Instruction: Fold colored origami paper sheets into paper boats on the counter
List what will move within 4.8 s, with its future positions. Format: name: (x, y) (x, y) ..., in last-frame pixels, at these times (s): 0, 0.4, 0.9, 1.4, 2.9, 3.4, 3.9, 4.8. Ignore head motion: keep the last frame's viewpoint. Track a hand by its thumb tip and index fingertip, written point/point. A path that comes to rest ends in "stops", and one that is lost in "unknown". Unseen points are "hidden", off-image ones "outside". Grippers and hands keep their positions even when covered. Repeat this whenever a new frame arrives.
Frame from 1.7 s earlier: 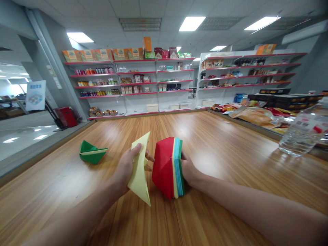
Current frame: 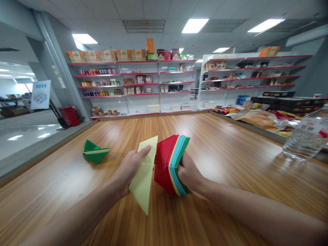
stack of multicolored paper boats: (170, 164) (170, 165) (166, 173) (167, 176) (189, 135) (192, 136) stops
nested green and yellow paper boats: (96, 156) (96, 156) (96, 156) (96, 156) (96, 156) (96, 156) (101, 156) (155, 180)
green origami paper: (92, 146) (92, 146) (92, 146) (92, 146) (92, 146) (92, 146) (103, 145) (164, 177)
left hand: (153, 148)/(156, 157) (151, 146)/(156, 155) (147, 145)/(150, 154) (153, 151)/(155, 159) (155, 164)/(156, 161) (87, 136)/(75, 138) (108, 147)/(105, 145) (160, 169)/(161, 154)
right hand: (173, 162)/(169, 160) (172, 163)/(169, 160) (168, 165)/(168, 157) (165, 167)/(162, 158) (190, 137)/(195, 137) (187, 148)/(191, 149) (180, 156)/(184, 158) (158, 168)/(163, 176)

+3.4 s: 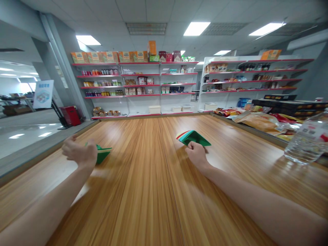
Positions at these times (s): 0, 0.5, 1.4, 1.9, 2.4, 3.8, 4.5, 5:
nested green and yellow paper boats: (101, 156) (103, 156) (157, 181) (134, 156) (105, 150) (99, 152) stops
green origami paper: (99, 147) (106, 145) (166, 178) (165, 173) (166, 176) (156, 176) stops
left hand: (90, 136)/(78, 137) (110, 147)/(107, 145) (162, 169)/(163, 155) (134, 146)/(133, 143) (103, 142)/(94, 146) (156, 166)/(163, 166) (156, 169)/(162, 168) (157, 168)/(165, 160)
right hand: (188, 149)/(192, 151) (181, 157)/(185, 159) (159, 169)/(165, 177) (163, 163)/(169, 172) (162, 167)/(169, 175) (170, 160)/(163, 154) (178, 154)/(176, 157) (170, 173)/(164, 171)

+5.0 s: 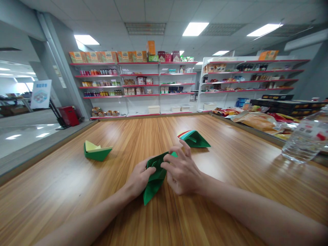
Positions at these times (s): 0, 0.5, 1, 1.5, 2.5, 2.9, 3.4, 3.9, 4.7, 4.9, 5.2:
green origami paper: (156, 175) (155, 174) (152, 162) (158, 174) (160, 172) (162, 174) (157, 170) (156, 170) (159, 165) (159, 168) (154, 168)
left hand: (157, 167)/(164, 160) (158, 168)/(163, 161) (150, 157)/(151, 153) (157, 166)/(157, 151) (156, 161)/(161, 151) (158, 162)/(167, 160) (159, 164)/(159, 155) (157, 161)/(156, 154) (153, 159)/(156, 153) (158, 161)/(157, 150) (148, 156)/(151, 156)
right hand: (169, 173)/(164, 171) (163, 175)/(161, 176) (169, 166)/(165, 168) (168, 155)/(166, 159) (174, 150)/(174, 153) (158, 167)/(165, 180) (163, 159)/(164, 165) (159, 165)/(160, 168) (159, 176)/(159, 179) (161, 180)/(157, 178) (160, 179)/(152, 168)

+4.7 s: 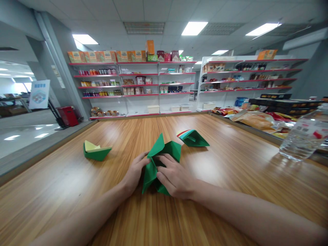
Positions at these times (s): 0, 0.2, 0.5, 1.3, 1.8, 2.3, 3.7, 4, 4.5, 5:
green origami paper: (158, 164) (158, 167) (153, 167) (152, 162) (149, 163) (152, 166) (151, 161) (156, 163) (154, 151) (151, 155)
left hand: (152, 158)/(155, 152) (156, 160)/(156, 149) (147, 155)/(150, 155) (142, 153)/(148, 155) (147, 156)/(148, 156) (147, 157)/(153, 150) (135, 144)/(134, 145) (146, 157)/(143, 144) (142, 154)/(141, 145) (137, 158)/(139, 152)
right hand: (158, 175)/(158, 178) (160, 178)/(156, 177) (159, 177)/(151, 167) (161, 159)/(158, 156) (156, 176)/(159, 154) (153, 189)/(151, 167) (165, 158)/(170, 147) (168, 157)/(171, 148) (171, 146)/(168, 144) (189, 142)/(189, 139)

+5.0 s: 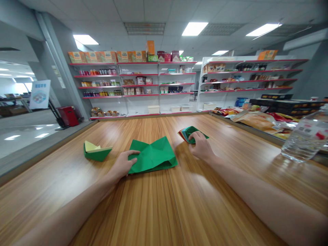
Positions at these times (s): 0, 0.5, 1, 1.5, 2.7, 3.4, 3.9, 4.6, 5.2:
stack of multicolored paper boats: (191, 134) (185, 133) (186, 133) (191, 133) (207, 130) (213, 131) stops
green origami paper: (152, 156) (152, 157) (153, 156) (153, 156) (155, 156) (156, 158) (155, 161) (162, 161) (172, 171)
left hand: (137, 158)/(140, 153) (139, 159)/(142, 153) (139, 159)/(141, 153) (139, 159)/(142, 153) (140, 159)/(144, 154) (151, 169)/(151, 163) (137, 150)/(140, 155) (146, 167)/(160, 163) (168, 190)/(180, 172)
right hand: (190, 143)/(190, 139) (187, 145)/(186, 140) (186, 143)/(183, 141) (186, 144)/(187, 136) (200, 136)/(198, 134) (166, 173)/(162, 162) (178, 150)/(177, 149) (173, 140)/(176, 148) (181, 137)/(182, 136)

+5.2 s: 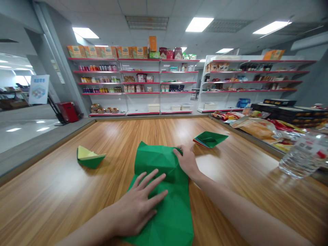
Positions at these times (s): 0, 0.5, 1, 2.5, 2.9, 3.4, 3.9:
green origami paper: (162, 188) (152, 183) (154, 175) (148, 176) (159, 201) (152, 195) (160, 183)
left hand: (155, 211)/(169, 192) (149, 181)/(143, 161) (138, 171)/(139, 159) (129, 151)/(130, 151) (160, 212)/(164, 177) (154, 213)/(153, 168) (161, 204)/(159, 172)
right hand: (175, 148)/(176, 146) (164, 169)/(170, 153) (171, 162)/(168, 159) (174, 150)/(174, 155) (171, 168)/(171, 163) (157, 188)/(161, 164) (169, 169)/(175, 156)

